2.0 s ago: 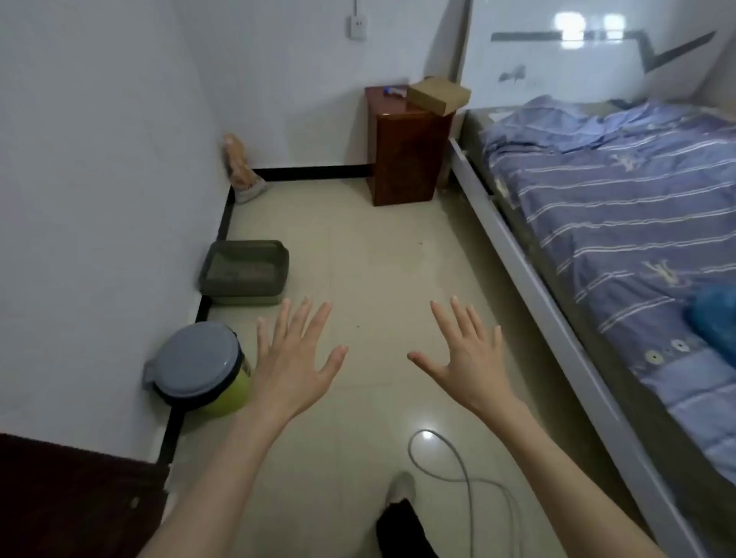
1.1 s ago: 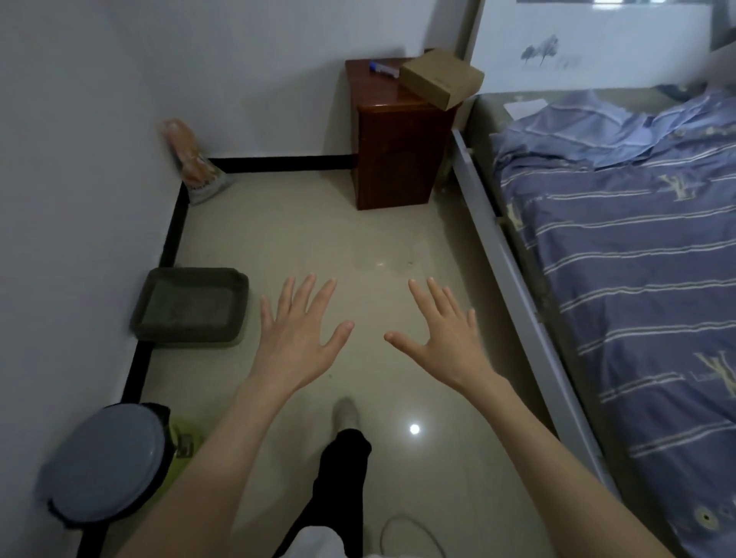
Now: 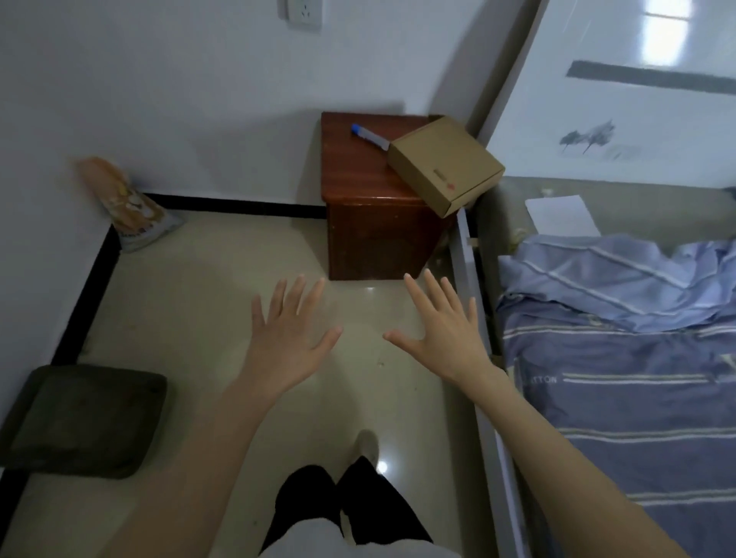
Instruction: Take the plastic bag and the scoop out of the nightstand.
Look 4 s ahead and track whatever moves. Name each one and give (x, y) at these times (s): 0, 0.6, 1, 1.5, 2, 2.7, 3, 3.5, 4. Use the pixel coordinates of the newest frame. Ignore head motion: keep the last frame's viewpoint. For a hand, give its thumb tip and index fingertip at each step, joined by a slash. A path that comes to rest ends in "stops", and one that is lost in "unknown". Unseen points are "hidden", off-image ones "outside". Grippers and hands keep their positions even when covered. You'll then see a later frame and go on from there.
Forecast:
red-brown wooden nightstand door: (381, 255) (381, 255) (381, 255) (381, 248) (380, 262) (391, 283) (407, 296) (440, 310) (451, 303)
left hand: (338, 326)/(319, 275) (327, 247)/(312, 223) (346, 244)/(327, 224) (339, 239)/(330, 219) (336, 249)/(336, 245) (350, 266)/(353, 252) (358, 253)/(366, 233) (363, 251)/(369, 230) (365, 255)/(370, 234)
right hand: (383, 328)/(407, 269) (358, 224)/(369, 197) (363, 221)/(368, 196) (369, 217)/(369, 193) (361, 232)/(364, 209) (367, 276)/(374, 281) (391, 294)/(393, 295) (441, 314)/(444, 288) (438, 302)/(455, 287)

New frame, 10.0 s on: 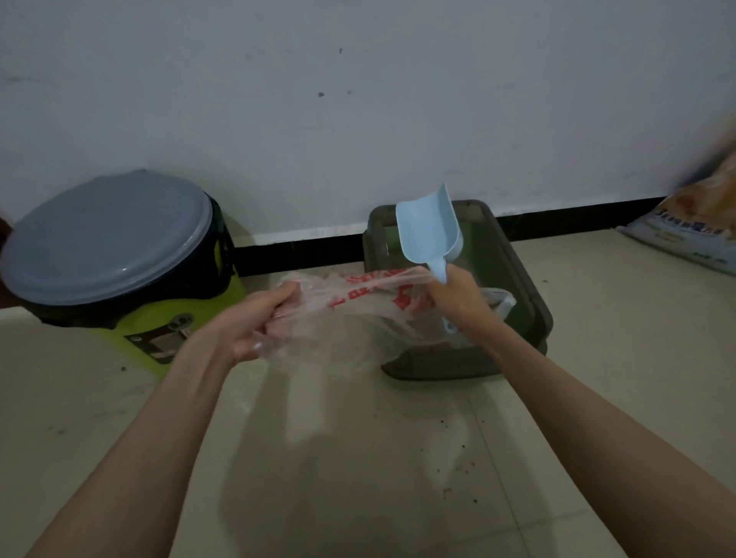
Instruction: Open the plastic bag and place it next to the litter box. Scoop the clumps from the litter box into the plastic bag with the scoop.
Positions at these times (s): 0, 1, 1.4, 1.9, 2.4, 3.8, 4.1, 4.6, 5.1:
light blue plastic scoop: (431, 239) (431, 237) (424, 246) (346, 268) (334, 267) (348, 252) (416, 229) (467, 308) (432, 289)
clear plastic bag with red print: (351, 316) (332, 311) (325, 309) (338, 356) (295, 379) (294, 371) (281, 354) stops
left hand: (301, 282)/(301, 299) (237, 274)/(239, 275) (233, 286)/(223, 299) (316, 371)/(292, 302) (260, 365)/(261, 365) (306, 377)/(313, 354) (318, 313)/(325, 296) (406, 296)/(383, 266) (398, 273)/(381, 245)
right hand: (417, 262)/(418, 280) (419, 280)/(420, 281) (397, 270)/(399, 267) (351, 326)/(364, 316) (329, 309)/(332, 311) (352, 294)/(358, 301) (408, 258)/(417, 267) (466, 316)/(473, 329) (441, 293)/(442, 305)

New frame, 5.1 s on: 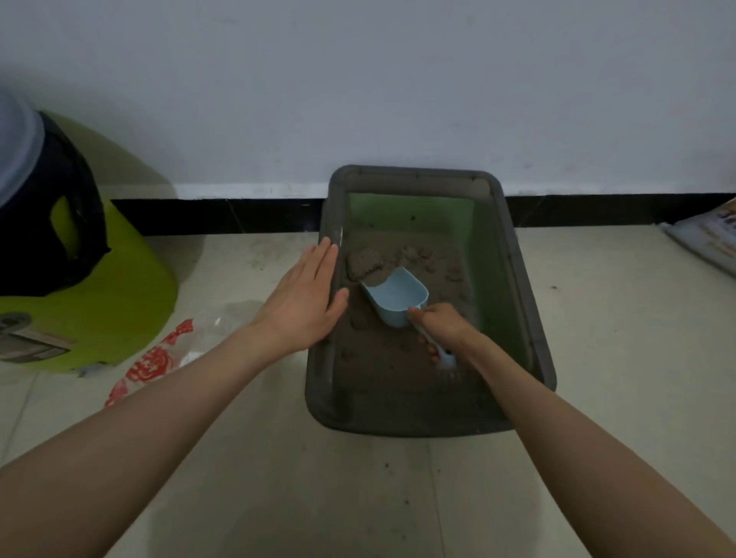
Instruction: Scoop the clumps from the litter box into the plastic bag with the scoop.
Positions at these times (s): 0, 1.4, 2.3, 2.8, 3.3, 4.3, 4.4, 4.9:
light blue plastic scoop: (401, 301) (413, 261) (409, 314) (406, 292) (435, 274) (180, 340) (181, 371) (223, 391)
clear plastic bag with red print: (184, 351) (184, 351) (184, 351) (184, 351) (184, 351) (177, 406) (173, 415) (216, 375)
large gray litter clump: (365, 263) (410, 229) (401, 301) (393, 268) (429, 263) (221, 320) (221, 352) (258, 379)
left hand: (349, 284)/(331, 237) (348, 280)/(337, 234) (347, 280)/(334, 235) (346, 279)/(336, 235) (346, 278)/(335, 234) (131, 403)/(104, 376) (143, 407)/(97, 399) (160, 340)/(165, 336)
right hand: (411, 310)/(411, 325) (410, 289)/(410, 303) (416, 329)/(415, 345) (413, 313)/(414, 329) (431, 308)/(433, 324) (214, 371)/(218, 400) (211, 400)/(218, 425) (238, 410)/(256, 432)

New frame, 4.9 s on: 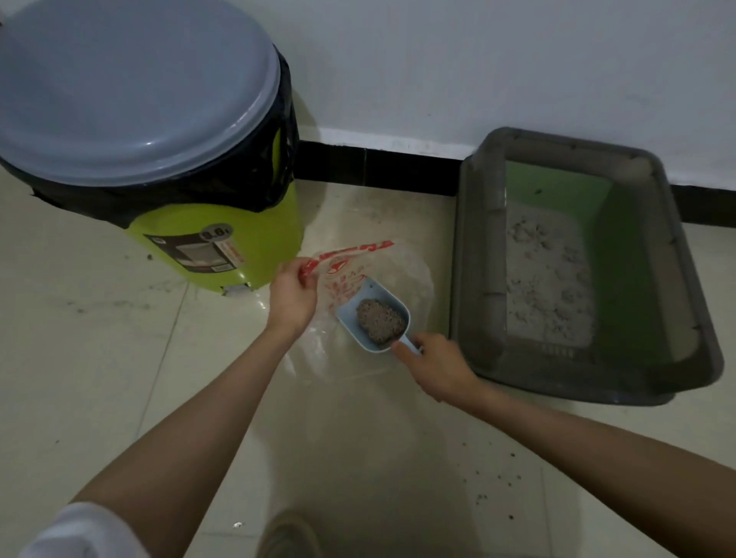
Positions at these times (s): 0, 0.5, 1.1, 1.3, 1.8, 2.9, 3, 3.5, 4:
light blue plastic scoop: (377, 321) (393, 298) (614, 173) (621, 249) (557, 270) (581, 220) (578, 224) (548, 256) (547, 200)
clear plastic bag with red print: (351, 308) (342, 289) (352, 268) stops
large gray litter clump: (378, 320) (347, 289) stops
small gray litter clump: hidden hidden hidden (578, 220) (578, 220) (604, 192) (595, 206) (567, 242) (561, 185)
left hand: (314, 268)/(312, 266) (303, 266)/(302, 261) (434, 222)/(429, 200) (527, 229)/(511, 193) (510, 223)/(505, 181) stops
right hand: (392, 340)/(405, 362) (413, 306)/(433, 321) (636, 199)/(633, 237) (627, 265)/(619, 288) (555, 281)/(552, 291) (574, 247)/(568, 252) (575, 252)/(568, 259) (556, 267)/(554, 281) (555, 204)/(548, 216)

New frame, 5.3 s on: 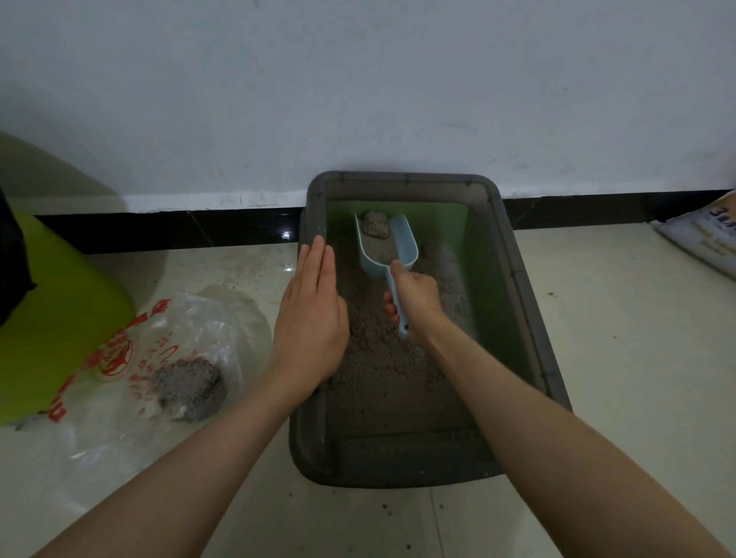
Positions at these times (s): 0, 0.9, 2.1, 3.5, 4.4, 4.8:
light blue plastic scoop: (386, 251) (387, 245) (149, 436) (444, 318) (436, 271) (435, 263)
clear plastic bag with red print: (159, 374) (159, 374) (159, 402) (173, 369) stops
small gray litter clump: (375, 224) (342, 211) outside hidden hidden hidden
scoopful of gray litter clumps: hidden hidden hidden (437, 280) (432, 245) (433, 254)
left hand: (336, 286)/(324, 237) (281, 290)/(277, 254) (77, 421)/(80, 408) (356, 280)/(338, 239) stops
right hand: (394, 265)/(385, 281) (409, 274)/(404, 318) (188, 419)/(194, 447) (445, 335)/(436, 336) (436, 291)/(426, 301) (434, 292)/(429, 300)

